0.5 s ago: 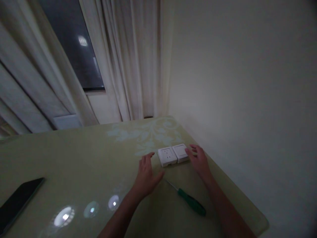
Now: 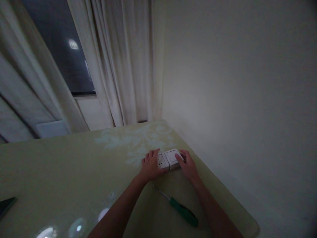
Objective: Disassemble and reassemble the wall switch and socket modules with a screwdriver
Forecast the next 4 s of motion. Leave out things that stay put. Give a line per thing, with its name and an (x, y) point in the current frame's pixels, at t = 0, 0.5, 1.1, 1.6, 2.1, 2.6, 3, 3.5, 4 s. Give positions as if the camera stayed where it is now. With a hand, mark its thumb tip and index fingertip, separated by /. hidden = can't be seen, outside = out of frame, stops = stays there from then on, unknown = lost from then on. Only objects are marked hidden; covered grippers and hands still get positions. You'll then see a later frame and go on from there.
green-handled screwdriver: (180, 209) (180, 209) (180, 209) (180, 209) (180, 209) (180, 209) (177, 203) (159, 173) (148, 169)
wall switch module: (174, 158) (173, 157) (165, 159) (159, 160) (139, 161) (115, 162) (108, 170) (124, 184) (131, 196)
wall socket module: (162, 161) (166, 161) hidden hidden hidden (84, 178) (78, 185) (79, 188) (79, 188)
white plastic cover frame: hidden hidden hidden hidden hidden hidden hidden (125, 181) (116, 177)
left hand: (166, 171)/(160, 149) (171, 170)/(166, 150) (165, 169)/(160, 152) (158, 169)/(154, 154) (136, 170)/(134, 155) (112, 172)/(111, 158) (104, 174)/(103, 165) (123, 197)/(121, 178) (120, 182)/(114, 170)
right hand: (177, 154)/(179, 151) (177, 154)/(178, 151) (169, 157)/(171, 152) (169, 158)/(170, 152) (167, 170)/(167, 165) (168, 200)/(168, 184) (181, 210)/(176, 201) (157, 169)/(156, 171) (143, 167)/(149, 174)

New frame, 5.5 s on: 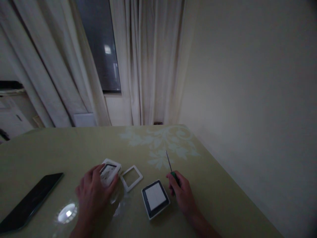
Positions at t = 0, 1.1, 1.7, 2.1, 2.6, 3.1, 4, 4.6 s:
green-handled screwdriver: (175, 178) (175, 175) (188, 172) (188, 178) (185, 182) (179, 190) (167, 187) (188, 199)
wall switch module: (156, 199) (158, 199) (150, 196) (153, 204) (156, 208) (157, 210) stops
white plastic cover frame: (108, 171) (122, 184) stops
white switch rocker plate: (159, 194) (160, 195) (150, 196) (155, 201) (157, 206) (157, 211) stops
white switch rocker plate: (152, 199) (154, 200) (144, 199) (148, 206) hidden hidden hidden hidden
left hand: (112, 172)/(104, 165) (156, 212)/(154, 184) (147, 210)/(145, 181) (151, 217)/(155, 187) (161, 216)/(159, 191) (159, 208)/(160, 190) (159, 207)/(164, 193) (159, 205)/(162, 192)
right hand: (169, 173)/(168, 181) (175, 170)/(170, 165) (191, 163)/(190, 164) (190, 166)/(192, 169) (185, 172)/(188, 170) (174, 176)/(183, 184) (171, 194)/(173, 185) (183, 202)/(189, 199)

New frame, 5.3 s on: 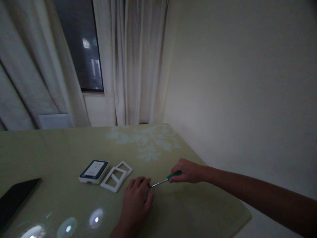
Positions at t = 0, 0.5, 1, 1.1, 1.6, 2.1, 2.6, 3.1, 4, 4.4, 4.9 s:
green-handled screwdriver: (174, 175) (174, 177) (160, 168) (163, 165) (172, 176) (176, 176) (152, 165) (154, 164) (159, 163) (151, 173) (150, 175)
white switch rocker plate: (147, 193) (147, 193) (146, 192) (147, 192) (145, 191) (145, 188) (135, 184) (130, 181) (109, 197) (99, 205) (99, 205)
left hand: (148, 188)/(151, 180) (148, 190)/(150, 179) (148, 191)/(151, 180) (147, 191)/(151, 180) (147, 190)/(151, 179) (149, 188)/(149, 179) (145, 190)/(134, 174) (137, 180)/(133, 174) (106, 204)/(99, 206) (130, 196)/(131, 179) (140, 205)/(142, 179)
right hand: (169, 180)/(173, 179) (169, 183)/(175, 184) (161, 174)/(163, 170) (163, 173)/(167, 168) (167, 182)/(172, 186) (170, 176)/(175, 182) (151, 162)/(149, 172) (153, 163)/(150, 171) (158, 160)/(154, 167) (143, 193)/(147, 176) (144, 193)/(145, 178)

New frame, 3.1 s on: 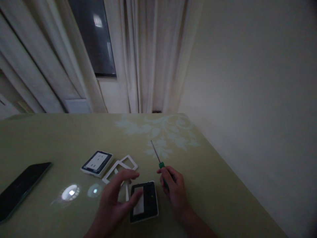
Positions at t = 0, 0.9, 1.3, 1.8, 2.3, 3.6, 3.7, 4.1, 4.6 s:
green-handled screwdriver: (163, 168) (169, 168) (158, 178) (158, 178) (160, 177) (196, 176) (196, 178) (192, 187) (183, 205)
wall switch module: (145, 201) (145, 201) (144, 204) (146, 200) (149, 204) (156, 215) (158, 215) (159, 214) (160, 214)
white switch rocker plate: (127, 192) (102, 205) (92, 210) stops
white switch rocker plate: (139, 201) (139, 201) (139, 201) (140, 198) (143, 203) (158, 213) stops
left hand: (139, 187)/(136, 177) (107, 201)/(101, 199) (131, 201)/(134, 180) (143, 214)/(148, 182) (144, 216)/(151, 182) (159, 237)/(156, 185) (160, 236)/(161, 190) (159, 228)/(161, 194) (158, 227)/(162, 199)
right hand: (162, 167)/(158, 174) (168, 166)/(163, 170) (147, 202)/(154, 180) (148, 202)/(151, 180) (150, 186)/(155, 178) (200, 156)/(201, 161) (200, 159)/(201, 163) (195, 168)/(196, 172) (177, 188)/(181, 188)

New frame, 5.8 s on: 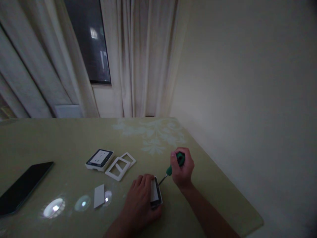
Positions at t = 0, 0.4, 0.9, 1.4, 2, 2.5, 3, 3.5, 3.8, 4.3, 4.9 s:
green-handled screwdriver: (172, 168) (171, 168) (177, 165) (176, 166) (170, 166) (171, 166) (176, 165) (176, 165) (176, 163) (177, 162) (173, 164)
wall switch module: (156, 192) (156, 192) (155, 193) (153, 191) (152, 190) (150, 187) (147, 179) (150, 185) (153, 196) (147, 182) (151, 184)
white switch rocker plate: (154, 191) (155, 192) (154, 193) (152, 191) (151, 189) (149, 187) (143, 181) (148, 186) (151, 198) (147, 184) (146, 185)
left hand: (155, 204)/(157, 182) (159, 202)/(158, 182) (159, 201)/(158, 182) (156, 197)/(155, 179) (155, 196)/(154, 180) (153, 194)/(151, 178) (151, 193)/(144, 170) (153, 201)/(153, 175) (152, 221)/(161, 187) (135, 200)/(147, 169) (143, 201)/(149, 169)
right hand: (172, 152)/(174, 155) (171, 153)/(171, 154) (180, 153)/(182, 155) (180, 152)/(182, 155) (172, 153)/(174, 154) (175, 154)/(175, 156) (179, 153)/(179, 156) (178, 152)/(178, 158) (179, 151)/(179, 156) (180, 151)/(181, 156) (178, 149)/(181, 152)

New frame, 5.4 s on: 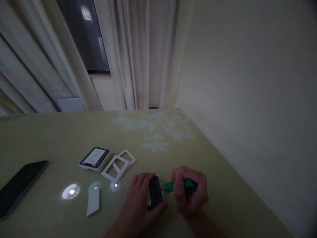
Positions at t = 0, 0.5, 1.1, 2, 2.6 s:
green-handled screwdriver: (173, 187) (174, 169) (174, 166) (177, 160) (183, 158)
white switch rocker plate: (149, 197) (148, 197) (143, 190) (84, 199) (80, 207)
left hand: (160, 201)/(157, 177) (159, 200)/(157, 177) (153, 186)/(152, 176) (94, 196)/(93, 183) (155, 200)/(154, 173)
right hand: (175, 179)/(180, 179) (179, 151)/(180, 155) (177, 151)/(178, 156) (183, 147)/(184, 151) (189, 143)/(189, 147)

